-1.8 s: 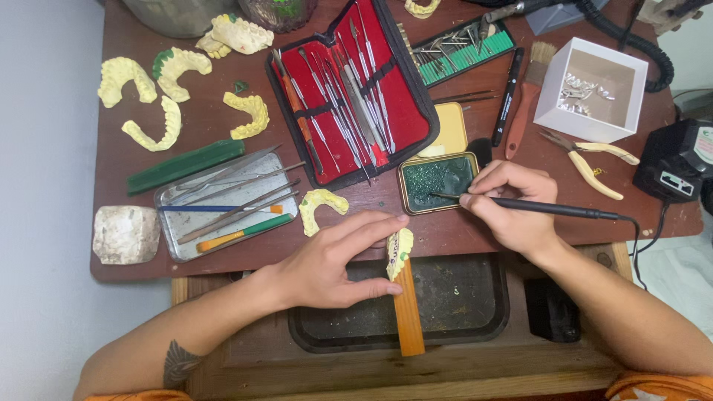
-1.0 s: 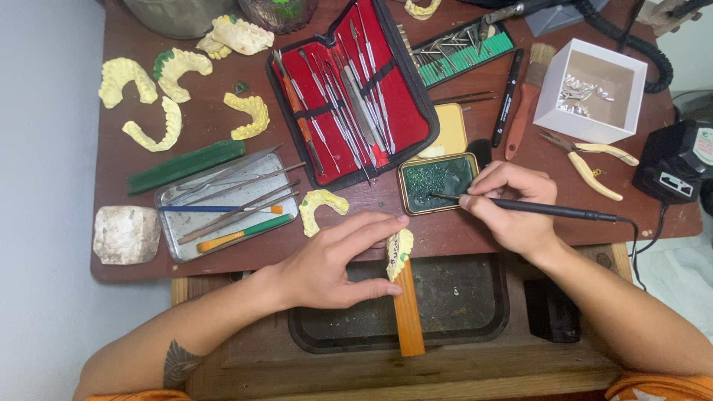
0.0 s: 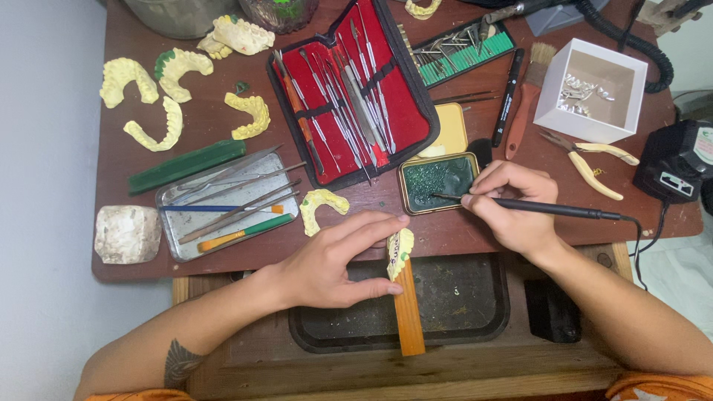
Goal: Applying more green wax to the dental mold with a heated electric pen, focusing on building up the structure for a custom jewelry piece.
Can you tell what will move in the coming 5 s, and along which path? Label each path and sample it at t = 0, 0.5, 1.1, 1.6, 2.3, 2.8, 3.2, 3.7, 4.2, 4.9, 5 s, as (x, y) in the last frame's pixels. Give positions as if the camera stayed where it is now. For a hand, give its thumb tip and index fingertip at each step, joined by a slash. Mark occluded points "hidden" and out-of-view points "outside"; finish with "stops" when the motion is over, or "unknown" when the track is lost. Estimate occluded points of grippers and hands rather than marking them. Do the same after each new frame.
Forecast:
black electric wax pen: (526, 206) (526, 206) (525, 205) (526, 206) (527, 206) (527, 206) (525, 206) (526, 206) (526, 207) (536, 209) (537, 218)
right hand: (462, 192)/(471, 196) (462, 191)/(470, 197) (461, 191)/(470, 195) (462, 191)/(470, 193) (463, 192)/(470, 194) (464, 192)/(471, 195) (461, 192)/(469, 194) (462, 192)/(471, 196) (462, 192)/(470, 196) (473, 191)/(483, 191) (474, 205)/(486, 201)

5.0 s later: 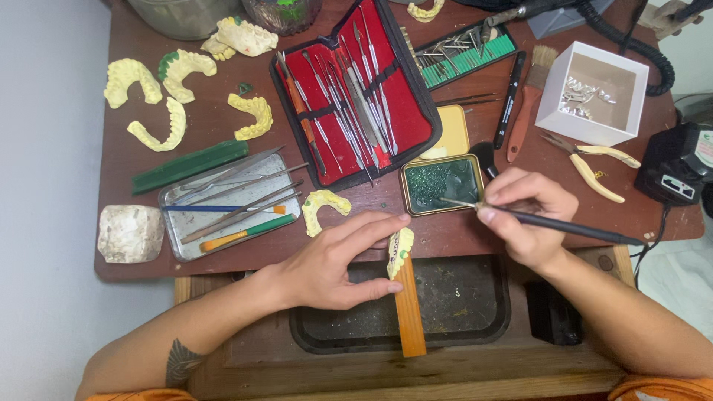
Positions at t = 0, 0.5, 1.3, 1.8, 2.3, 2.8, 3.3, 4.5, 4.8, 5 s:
black electric wax pen: (539, 221) (502, 234) stops
right hand: (476, 208)/(488, 203) (464, 252)/(471, 231) (457, 258)/(467, 238) (456, 257)/(466, 238) (457, 257)/(466, 238) (456, 254)/(465, 235) stops

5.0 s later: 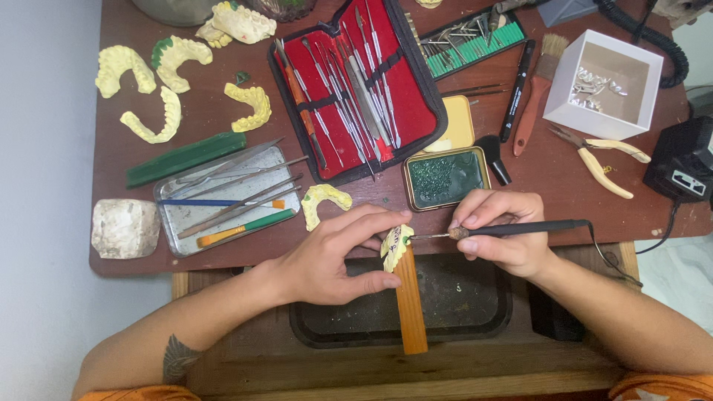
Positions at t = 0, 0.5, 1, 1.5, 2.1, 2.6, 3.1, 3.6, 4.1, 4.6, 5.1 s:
black electric wax pen: (502, 229) (504, 232) (505, 231) (504, 228) (503, 229) (501, 228) (501, 227) (503, 227) (503, 226) (504, 225) (533, 215)
right hand: (459, 247)/(467, 228) (460, 249)/(468, 230) (461, 249)/(470, 230) (460, 244)/(468, 225) (461, 245)/(469, 226) (459, 243)/(465, 224) (459, 242)/(466, 225) (460, 242)/(467, 225) (461, 239)/(468, 223) (463, 239)/(469, 223) (496, 223)/(504, 205)

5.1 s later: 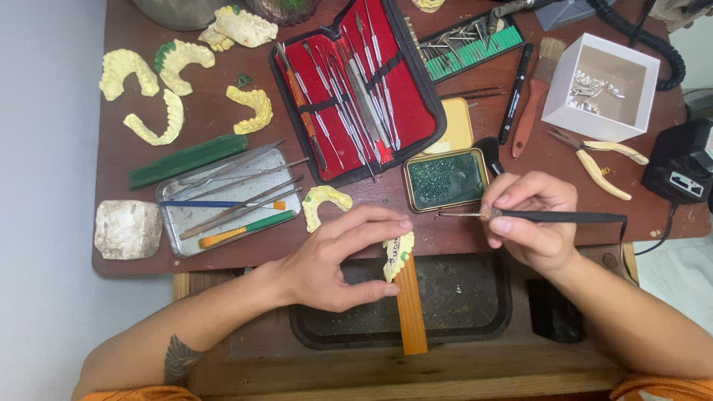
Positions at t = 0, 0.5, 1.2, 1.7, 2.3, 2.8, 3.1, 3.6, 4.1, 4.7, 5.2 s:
black electric wax pen: (531, 216) (546, 203) (535, 200) stops
right hand: (495, 224)/(502, 206) (486, 197)/(500, 186) (472, 189)/(485, 183) (469, 194)/(481, 188) (466, 195)/(477, 192) stops

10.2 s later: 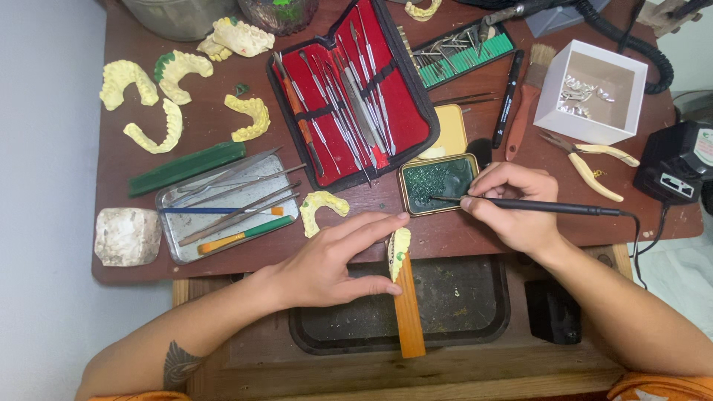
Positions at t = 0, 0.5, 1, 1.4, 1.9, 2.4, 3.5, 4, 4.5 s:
black electric wax pen: (526, 205) (527, 233) (498, 237) stops
right hand: (461, 198)/(470, 197) (467, 233)/(481, 220) (454, 257)/(464, 238) (451, 258)/(461, 239) (449, 258)/(460, 241) (448, 257)/(459, 242) (450, 252)/(458, 237) stops

